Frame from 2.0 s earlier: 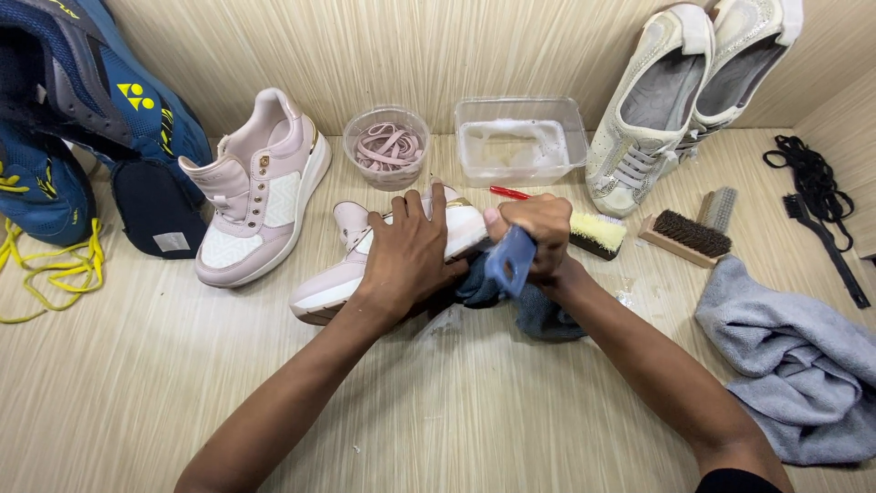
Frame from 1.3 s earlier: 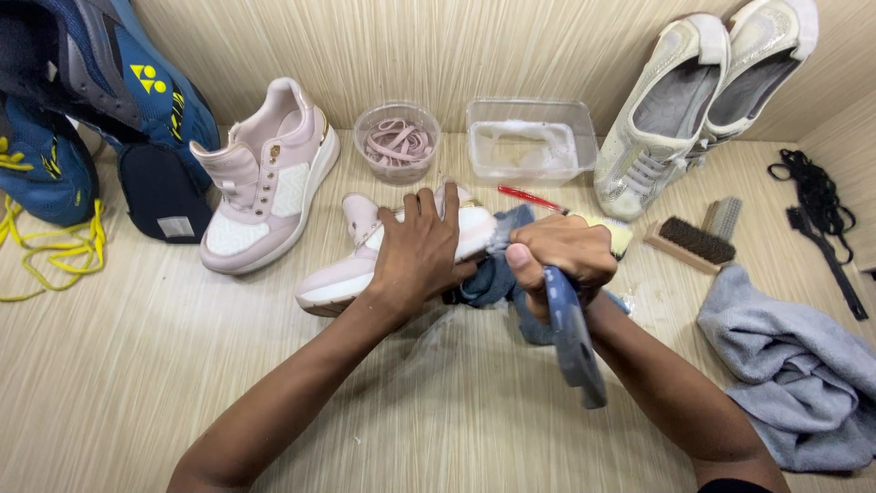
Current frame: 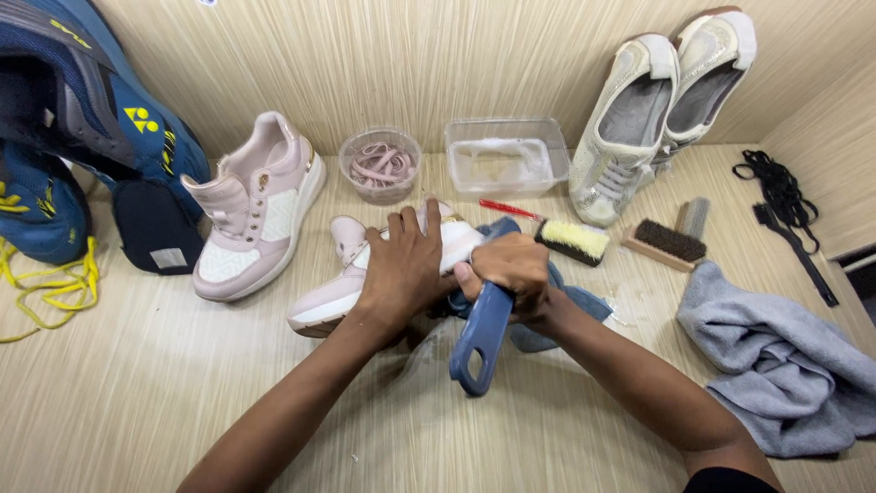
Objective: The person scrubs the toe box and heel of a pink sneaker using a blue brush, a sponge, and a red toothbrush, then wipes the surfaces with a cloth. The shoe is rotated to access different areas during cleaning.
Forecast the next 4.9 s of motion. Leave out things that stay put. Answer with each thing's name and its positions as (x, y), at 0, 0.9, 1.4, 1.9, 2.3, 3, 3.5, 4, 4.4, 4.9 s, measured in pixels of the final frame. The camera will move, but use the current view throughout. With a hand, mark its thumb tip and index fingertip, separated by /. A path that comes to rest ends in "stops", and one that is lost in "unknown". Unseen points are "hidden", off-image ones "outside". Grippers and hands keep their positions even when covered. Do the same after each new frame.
pink and white sneaker: (375, 271) (372, 273) (370, 276) (356, 270) (354, 270) (363, 277) (358, 295) (356, 293) (360, 292) (367, 266)
blue long-handled brush: (487, 318) (485, 269) (468, 276) (528, 235) (518, 261) stops
dark blue cloth: (531, 318) (531, 318) (531, 318) (531, 318) (482, 286) (483, 287) (481, 303) (492, 308) (515, 301) (522, 323)
left hand: (459, 288)/(429, 206) (461, 284)/(424, 206) (456, 269)/(417, 204) (439, 271)/(393, 200) (441, 271)/(395, 205) (445, 276)/(398, 205) (420, 318)/(420, 225) (420, 325)/(421, 233) (417, 326)/(422, 233) (392, 303)/(439, 243)
right hand: (462, 262)/(488, 294) (469, 235)/(502, 270) (456, 253)/(478, 276) (519, 234)/(538, 199) (489, 294)/(493, 253) (476, 241)/(474, 231) (448, 301)/(446, 257) (478, 281)/(482, 275) (519, 275)/(519, 259) (490, 295)/(499, 271)

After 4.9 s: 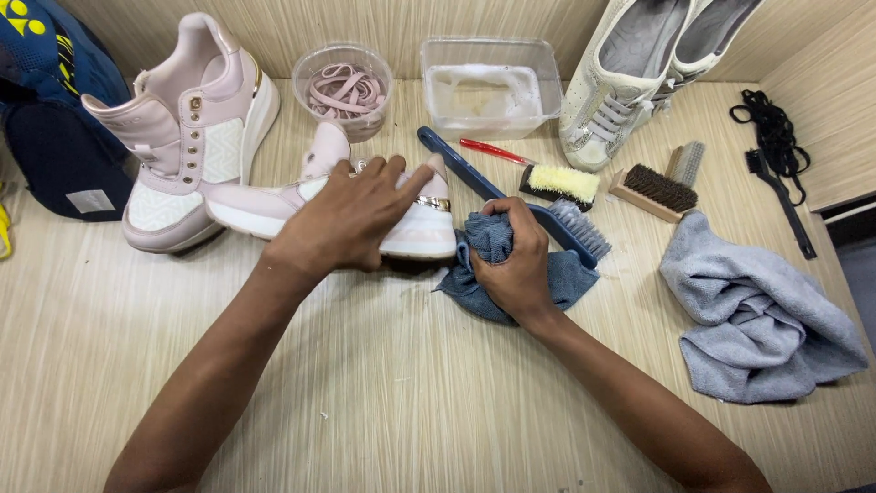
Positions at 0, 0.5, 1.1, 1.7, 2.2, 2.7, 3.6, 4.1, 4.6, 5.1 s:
dark blue cloth: (506, 271) (504, 255) (505, 265) (482, 283) stops
black brush with yellow bristles: (560, 185) (560, 185) (560, 185) (554, 183) (578, 94) (501, 50) (499, 39) (493, 46) (443, 176) (450, 194)
left hand: (365, 250)/(418, 183) (367, 257)/(413, 176) (392, 240)/(387, 145) (380, 240)/(398, 146) (400, 254)/(408, 133) (402, 250)/(404, 132) (404, 246)/(402, 128) (403, 243)/(400, 126) (410, 227)/(386, 127) (396, 225)/(386, 125)
right hand: (473, 241)/(484, 215) (476, 232)/(496, 212) (470, 224)/(494, 206) (552, 200)/(551, 159) (571, 95)/(593, 92) (492, 47)/(499, 31) (491, 59)/(493, 11) (488, 65)/(486, 18) (434, 198)/(433, 150) (428, 211)/(438, 185)

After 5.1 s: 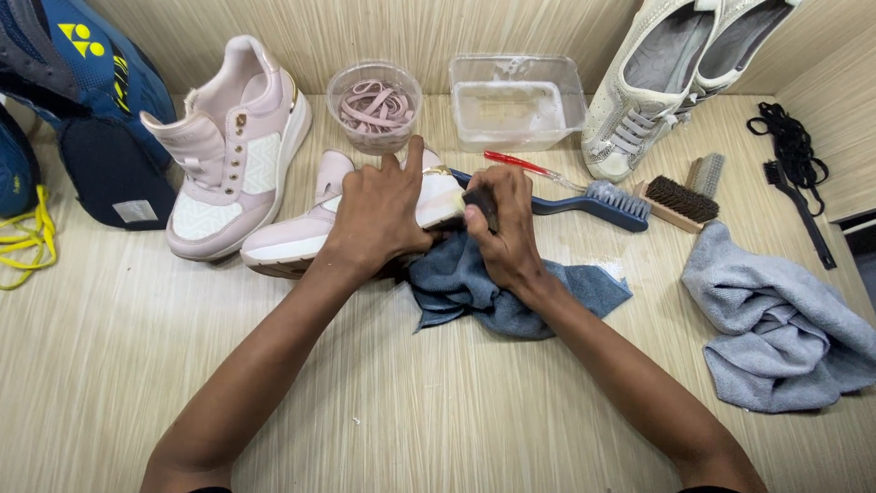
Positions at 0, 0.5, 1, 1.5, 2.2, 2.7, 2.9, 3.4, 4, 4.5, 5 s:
black brush with yellow bristles: (479, 207) (485, 213) (480, 218) (480, 220) (471, 230) (492, 197) (484, 214) (488, 207) (481, 203) (487, 203) (488, 207)
right hand: (458, 223)/(465, 198) (465, 226)/(473, 207) (455, 232)/(467, 201) (460, 226)/(475, 204) (453, 223)/(473, 205) (469, 195)/(478, 184) (457, 216)/(471, 194) (457, 213)/(474, 188) (454, 206)/(472, 187) (462, 205)/(472, 190) (465, 208)/(473, 191)

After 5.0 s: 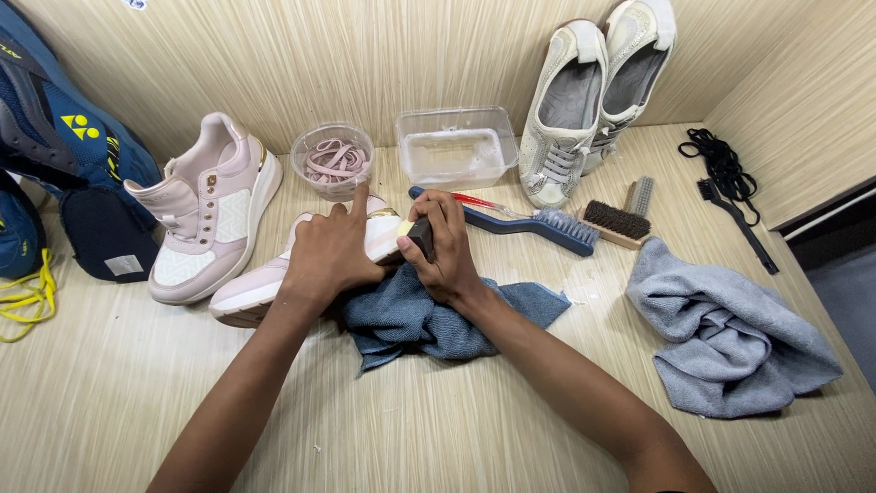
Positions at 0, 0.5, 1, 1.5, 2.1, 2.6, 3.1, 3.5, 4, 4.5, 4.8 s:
black brush with yellow bristles: (418, 237) (414, 248) (425, 229) (413, 251) (415, 244) (423, 260) (428, 249) (421, 269) (426, 260) (433, 249) (430, 249)
right hand: (401, 239)/(413, 225) (397, 252)/(407, 231) (409, 232)/(417, 222) (396, 262)/(405, 237) (401, 249)/(412, 235) (407, 257)/(419, 244) (411, 260)/(421, 244) (407, 276)/(416, 256) (409, 265)/(422, 248) (412, 253)/(424, 246) (410, 255)/(421, 245)

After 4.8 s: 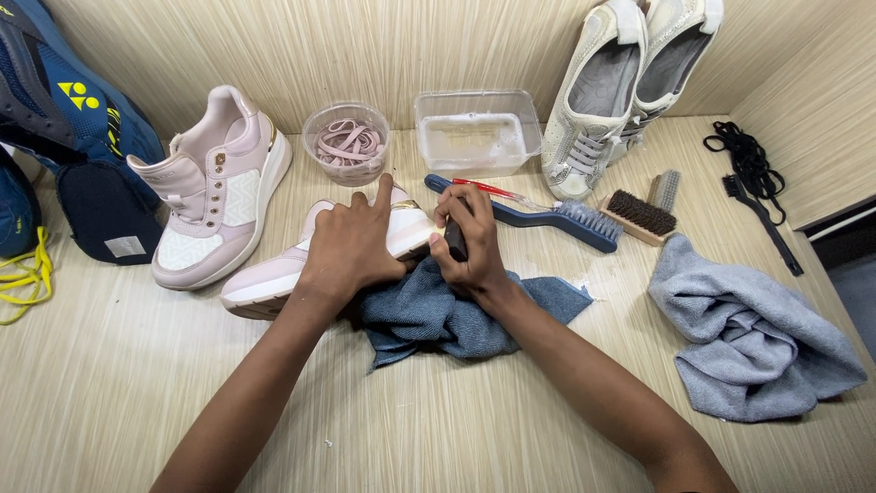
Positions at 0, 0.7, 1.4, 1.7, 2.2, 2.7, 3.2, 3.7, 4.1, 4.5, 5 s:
black brush with yellow bristles: (452, 238) (444, 256) (455, 245) (446, 254) (452, 238) (452, 247) (456, 227) (450, 245) (458, 225) (447, 253) (452, 230)
left hand: (403, 262)/(385, 178) (413, 266)/(388, 180) (414, 269)/(388, 181) (415, 267)/(388, 180) (418, 265)/(387, 180) (420, 266)/(387, 181) (424, 269)/(387, 183) (423, 269)/(389, 183) (421, 267)/(388, 181) (418, 268)/(388, 181) (412, 266)/(387, 180)
right hand: (431, 245)/(443, 234) (428, 255)/(438, 243) (437, 250)/(443, 242) (428, 253)/(442, 241) (435, 245)/(444, 233) (433, 242)/(442, 233) (438, 229)/(443, 224) (431, 253)/(440, 240) (438, 226)/(444, 223) (428, 256)/(436, 243) (432, 234)/(444, 228)

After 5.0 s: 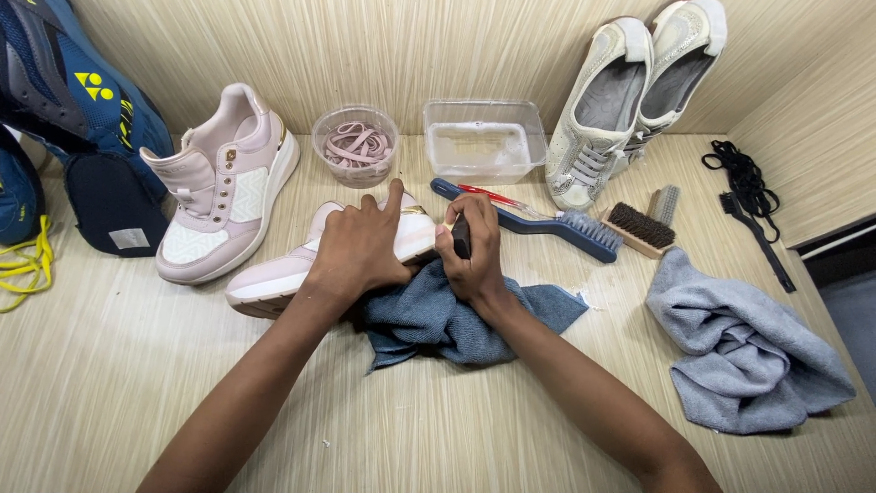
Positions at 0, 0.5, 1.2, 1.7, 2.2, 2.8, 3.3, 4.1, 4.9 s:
black brush with yellow bristles: (458, 236) (451, 253) (456, 227) (440, 237) (439, 252) (441, 252) (451, 229) (449, 234) (439, 257)
right hand: (439, 239)/(450, 234) (427, 254)/(443, 244) (430, 234)/(455, 219) (415, 253)/(439, 226) (415, 257)/(426, 222) (420, 252)/(429, 225) (431, 238)/(434, 220) (425, 239)/(434, 217) (416, 263)/(424, 235)

